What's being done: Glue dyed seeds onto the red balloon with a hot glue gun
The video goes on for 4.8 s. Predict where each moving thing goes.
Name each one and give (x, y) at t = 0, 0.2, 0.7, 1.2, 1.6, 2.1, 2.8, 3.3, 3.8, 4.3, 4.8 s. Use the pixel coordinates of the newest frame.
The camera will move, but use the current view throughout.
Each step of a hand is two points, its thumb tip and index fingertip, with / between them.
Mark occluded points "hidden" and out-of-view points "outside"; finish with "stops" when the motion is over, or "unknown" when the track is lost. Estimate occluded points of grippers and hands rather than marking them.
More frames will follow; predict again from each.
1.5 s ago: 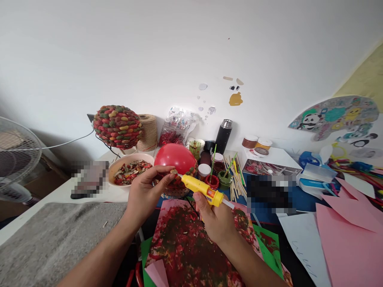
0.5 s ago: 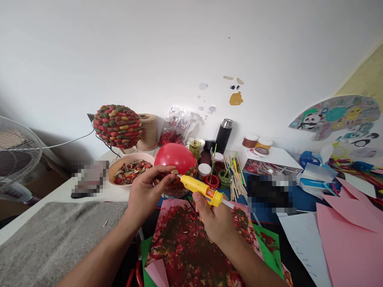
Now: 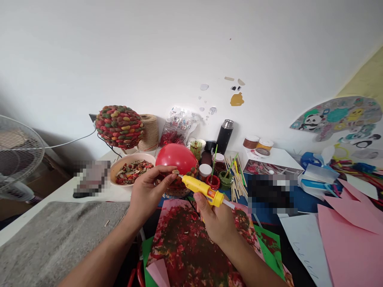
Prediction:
yellow hot glue gun: (203, 190) (204, 190) (204, 189) (202, 189) (203, 189) (200, 192) (194, 196) (195, 197) (193, 198) (189, 202) (185, 206)
small olive-green dyed seed: (175, 172) (175, 172) (175, 172) (172, 170) (145, 160) (105, 172) (150, 175) (159, 177) (163, 179) stops
left hand: (178, 174)/(175, 170) (178, 174)/(175, 170) (176, 173)/(175, 169) (174, 172)/(171, 168) (145, 161)/(141, 158) (109, 170)/(104, 169) (151, 177)/(146, 171) (157, 178)/(158, 177) (161, 177)/(163, 177) (163, 176)/(164, 176) (162, 176)/(166, 174)
right hand: (196, 191)/(199, 211) (196, 190)/(199, 211) (197, 190)/(198, 210) (196, 190)/(197, 208) (197, 191)/(197, 210) (193, 195)/(193, 212) (188, 200)/(194, 217) (190, 201)/(195, 217) (186, 203)/(193, 217) (183, 205)/(189, 218) (178, 210)/(189, 222)

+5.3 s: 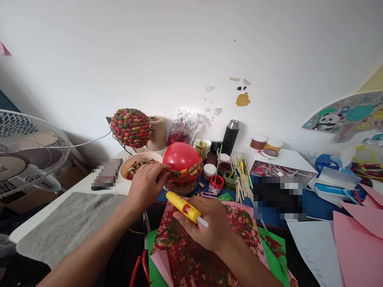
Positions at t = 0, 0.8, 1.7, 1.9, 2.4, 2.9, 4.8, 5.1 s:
yellow hot glue gun: (183, 206) (179, 210) (180, 210) (180, 211) (180, 212) (180, 212) (190, 214) (183, 213)
left hand: (168, 170)/(170, 171) (167, 170)/(168, 172) (165, 172)/(166, 173) (166, 173)/(168, 175) (165, 173)/(165, 178) (152, 168)/(156, 166) (144, 170)/(154, 166) unknown
right hand: (175, 210)/(182, 213) (170, 218)/(176, 210) (172, 215)/(179, 216) (170, 217)/(173, 209) (171, 219)/(176, 215) (172, 217)/(178, 218) (178, 217)/(186, 217) (174, 216)/(183, 220)

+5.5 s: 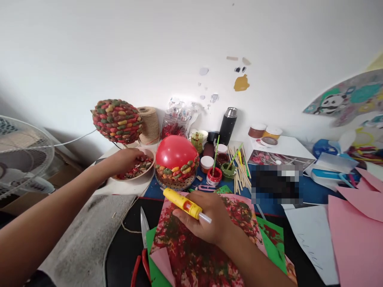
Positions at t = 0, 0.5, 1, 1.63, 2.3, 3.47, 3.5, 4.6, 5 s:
yellow hot glue gun: (183, 203) (180, 207) (192, 197) (203, 182) (197, 187) (189, 193) (189, 193) (184, 200) (184, 201)
small clump of dyed seeds: hidden hidden (145, 168) (187, 192) (182, 199) (176, 198) (176, 198) hidden hidden
right hand: (174, 209)/(187, 215) (170, 216)/(181, 216) (184, 203)/(189, 217) (191, 188)/(187, 191) (186, 193)/(184, 201) (180, 199)/(180, 203) (180, 199)/(180, 202) (176, 207)/(177, 211) (175, 210)/(172, 211)

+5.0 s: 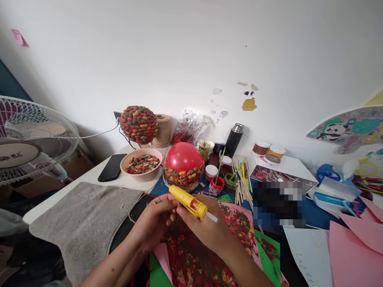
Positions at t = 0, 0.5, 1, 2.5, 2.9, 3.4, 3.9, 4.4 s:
left hand: (181, 201)/(176, 205) (176, 200)/(170, 210) (179, 204)/(176, 206) (180, 199)/(176, 207) (175, 201)/(168, 214) (178, 208)/(175, 213) (180, 208)/(173, 212) (176, 196)/(172, 207)
right hand: (179, 207)/(177, 208) (181, 207)/(176, 208) (178, 208)/(174, 208) (179, 208)/(175, 210) (182, 206)/(183, 219) (178, 208)/(173, 209) (177, 212)/(171, 211) (180, 207)/(181, 217)

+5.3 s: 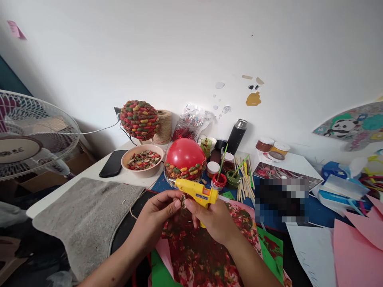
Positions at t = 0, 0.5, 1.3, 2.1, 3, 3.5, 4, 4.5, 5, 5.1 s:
yellow hot glue gun: (197, 191) (197, 190) (211, 183) (227, 175) (218, 180) (212, 185) (215, 182) (212, 182) stops
small clump of dyed seeds: (183, 200) (183, 199) (195, 201) (207, 205) (189, 169) (182, 167) (189, 173) (195, 185) stops
left hand: (183, 200)/(183, 198) (185, 198)/(179, 198) (194, 200)/(194, 198) (208, 210)/(214, 203) (185, 171)/(183, 167) (182, 169)/(180, 165) (186, 175)/(188, 171) (194, 186)/(198, 181) (195, 183)/(196, 181) (194, 183)/(191, 183)
right hand: (184, 200)/(187, 212) (185, 195)/(187, 207) (202, 184)/(194, 196) (225, 174)/(206, 175) (213, 180)/(200, 189) (204, 186)/(199, 199) (203, 182)/(200, 194) (200, 183)/(199, 197) (197, 184)/(196, 196) (197, 184)/(196, 197)

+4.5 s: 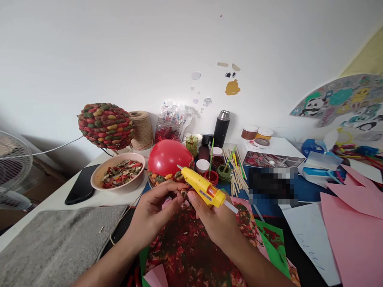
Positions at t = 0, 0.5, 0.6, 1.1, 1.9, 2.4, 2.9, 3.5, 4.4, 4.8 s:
yellow hot glue gun: (203, 186) (200, 186) (200, 186) (200, 187) (200, 186) (194, 191) (193, 193) (190, 196) (196, 192) (196, 192)
small clump of dyed seeds: (184, 194) (183, 196) (182, 196) (182, 195) (183, 196) (180, 201) stops
left hand: (183, 196)/(187, 188) (183, 193)/(184, 189) (182, 193)/(179, 191) (182, 192)/(183, 193) (183, 192)/(183, 194) (181, 203)/(178, 202) (182, 206)/(178, 205) (186, 201)/(180, 200) (181, 202)/(180, 207) (180, 201)/(180, 203)
right hand: (189, 190)/(191, 205) (185, 193)/(187, 205) (185, 192)/(187, 207) (186, 194)/(187, 208) (185, 192)/(184, 201) (183, 199)/(180, 200) (182, 199)/(179, 201) stops

